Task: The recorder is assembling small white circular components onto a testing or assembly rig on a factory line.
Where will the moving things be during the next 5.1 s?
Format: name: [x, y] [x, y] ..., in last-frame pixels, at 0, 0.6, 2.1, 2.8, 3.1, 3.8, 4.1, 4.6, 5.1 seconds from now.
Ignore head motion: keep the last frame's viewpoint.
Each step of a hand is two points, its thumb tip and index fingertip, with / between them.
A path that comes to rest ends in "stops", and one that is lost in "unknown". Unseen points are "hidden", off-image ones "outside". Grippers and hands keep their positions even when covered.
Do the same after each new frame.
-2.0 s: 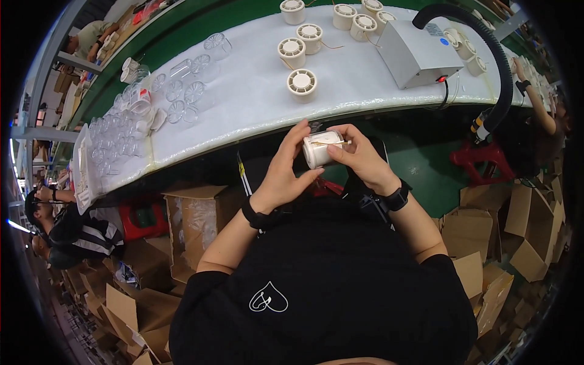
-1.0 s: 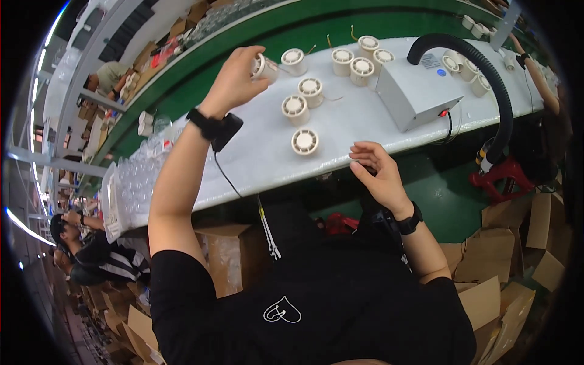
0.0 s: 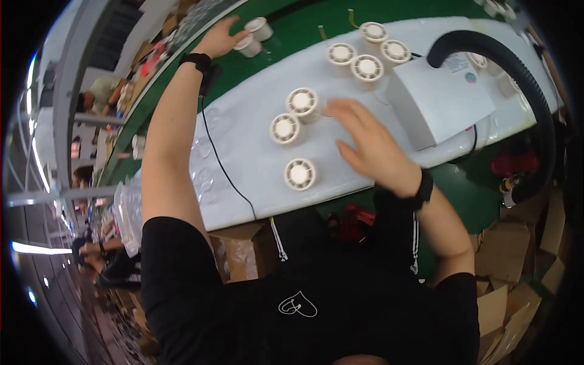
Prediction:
white round vented unit: [303, 104] [391, 166] [378, 228] [279, 234] [307, 237] [348, 224] [337, 226] [345, 229] [339, 234]
clear plastic cover: hidden [255, 118] [248, 174] [402, 194] [440, 199] [398, 211] [363, 212] [350, 226] [343, 231]
left hand: [247, 29]/[230, 8] [264, 131]/[251, 97] [362, 246]/[347, 229] [275, 243]/[277, 214] [310, 244]/[312, 219] [352, 232]/[342, 216] [344, 237]/[332, 216] [344, 251]/[334, 207] [344, 257]/[330, 207]
right hand: [343, 141]/[330, 112] [381, 180]/[399, 144] [401, 213]/[364, 220] [248, 179]/[217, 161] [460, 200]/[440, 191] [415, 202]/[403, 198] [371, 199]/[363, 197] [351, 210]/[351, 215] [339, 223]/[351, 222]

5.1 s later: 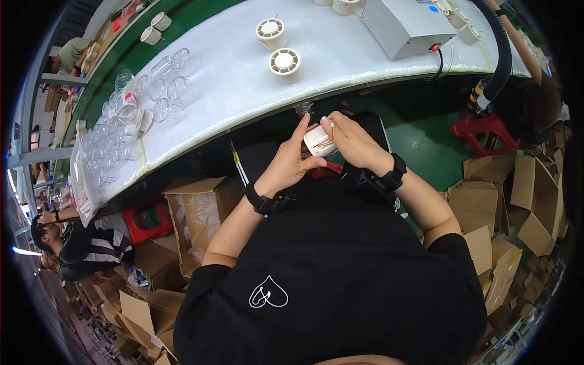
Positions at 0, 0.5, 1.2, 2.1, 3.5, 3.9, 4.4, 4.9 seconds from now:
white round vented unit: [320, 141] [326, 142] [320, 142] [233, 10] stops
white round vented unit: [271, 33] [271, 33] [271, 33] [454, 128] [329, 95] [245, 113] [310, 121] [365, 147]
clear plastic cover: [324, 140] [329, 141] [323, 142] [236, 16] stops
clear plastic cover: hidden hidden hidden hidden [258, 57] [258, 57] [442, 116] [416, 122]
left hand: [329, 165]/[308, 115] [337, 168]/[313, 114] [330, 161]/[312, 114] [220, 35]/[200, 18] [338, 121]/[313, 75] [246, 123]/[232, 96] [313, 131]/[299, 107] [354, 156]/[364, 132]
right hand: [322, 120]/[331, 131] [326, 113]/[318, 128] [316, 113]/[304, 138] [443, 125]/[459, 121] [338, 73]/[302, 85] [259, 70]/[254, 44] [439, 122]/[447, 120] [408, 131]/[429, 113]

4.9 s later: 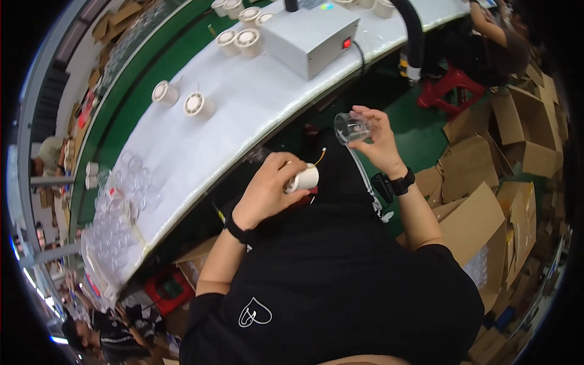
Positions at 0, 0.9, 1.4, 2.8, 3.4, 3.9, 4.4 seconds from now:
white round vented unit: [165, 93] [165, 93] [165, 93] [165, 93] [139, 78] [131, 57] [131, 57]
white round vented unit: [304, 178] [248, 191] [255, 196] hidden [135, 86] [124, 75] [124, 75]
clear plastic cover: [170, 96] [170, 96] [170, 96] [170, 96] [140, 89] [137, 83] [130, 72]
clear plastic cover: [352, 129] [278, 174] [260, 193] hidden [136, 105] [132, 100] [124, 88]
white round vented unit: hidden hidden hidden [169, 36] [169, 36] [164, 46] [223, 42]
white round vented unit: hidden hidden hidden [178, 39] [178, 39] [173, 51] [234, 60]
left hand: [303, 187]/[302, 163] [287, 189]/[264, 161] [279, 205]/[261, 156] [166, 106]/[146, 79] [141, 94]/[133, 79] [175, 75]/[172, 56] [233, 93]/[235, 64]
right hand: [353, 138]/[366, 111] [295, 187]/[293, 151] [295, 196]/[288, 161] [270, 105]/[272, 81] [276, 111]/[270, 100] stops

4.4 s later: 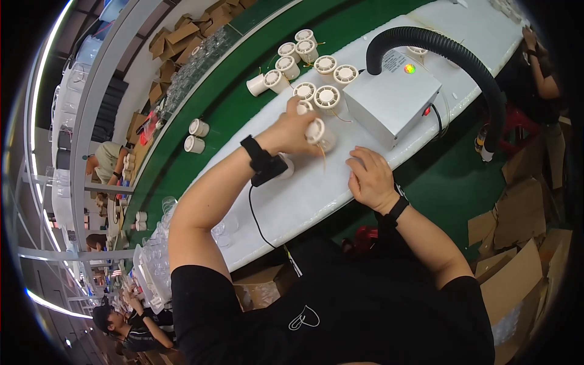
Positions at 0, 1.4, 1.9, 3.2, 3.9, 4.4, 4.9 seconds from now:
white round vented unit: [276, 80] [276, 120] [299, 138] stops
white round vented unit: [287, 67] [287, 67] [266, 86] [282, 120] stops
white round vented unit: [305, 38] [305, 38] [305, 38] [263, 72] [249, 151] [263, 165] [258, 164]
left hand: [312, 154]/[313, 120] [275, 137]/[271, 106] [266, 90]/[254, 70] [266, 87]/[258, 66] [259, 162]/[247, 140] [236, 223]/[215, 216] [236, 224]/[218, 219]
right hand: [356, 174]/[352, 163] [356, 177]/[352, 163] [356, 179]/[352, 166] [357, 179]/[352, 165] [358, 171]/[350, 160] [356, 165]/[352, 155] [257, 169]/[256, 149]

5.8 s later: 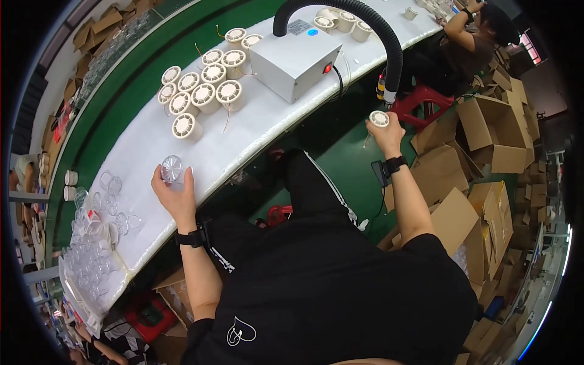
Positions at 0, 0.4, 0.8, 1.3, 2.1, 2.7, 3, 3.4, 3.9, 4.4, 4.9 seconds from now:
white round vented unit: [230, 94] [230, 94] [230, 94] [230, 94] [230, 94] [230, 94] [230, 94] [230, 94] [230, 94] [228, 91] [364, 132]
white round vented unit: [379, 120] [386, 133] [377, 122] [242, 203] [236, 211] [271, 187] [261, 188] [260, 187] [253, 191] [124, 128] [136, 128]
clear plastic cover: [172, 170] [170, 172] [170, 173] [170, 173] [336, 135] [323, 147] [285, 167] [266, 182] [259, 189] [127, 131] [140, 132]
left hand: [187, 170]/[159, 165] [185, 172]/[157, 167] [182, 173]/[151, 173] [246, 212]/[224, 183] [258, 221]/[224, 202] [274, 201]/[270, 184] [266, 201]/[262, 185] [274, 207]/[246, 176] [269, 205]/[233, 173] [139, 126]/[112, 117] [127, 207]/[104, 215]
right hand: [367, 123]/[384, 115] [393, 124]/[379, 125] [388, 120]/[372, 113] [223, 169]/[219, 179] [343, 132]/[331, 125] [339, 134]/[328, 130] [285, 162]/[279, 149] [269, 180]/[260, 164] [257, 192]/[249, 174] [218, 102]/[226, 80] [349, 129]/[363, 120]

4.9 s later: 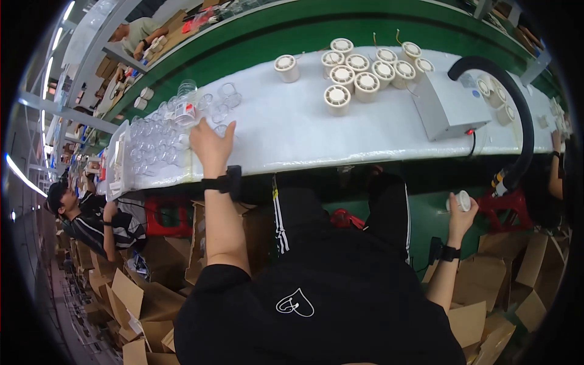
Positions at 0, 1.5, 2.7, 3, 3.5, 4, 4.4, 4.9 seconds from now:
white round vented unit: [462, 202] [339, 173] [355, 194] [362, 211] [352, 205] [352, 197] [360, 195] [356, 194]
clear plastic cover: [220, 133] [314, 125] [477, 201] [440, 191] [371, 189] [369, 193] [366, 195] [361, 194]
left hand: [231, 125]/[204, 118] [359, 180]/[336, 145] [348, 181]/[357, 181] [360, 193]/[365, 196] [354, 193]/[354, 197] [358, 202]/[347, 183] [357, 211]/[352, 174] [356, 214]/[351, 174]
right hand: [452, 192]/[466, 192] [355, 152]/[334, 160] [487, 203]/[473, 195] [457, 188]/[441, 184] [380, 175]/[373, 172] [374, 175]/[365, 188] [370, 175]/[357, 193] [366, 180]/[361, 186]

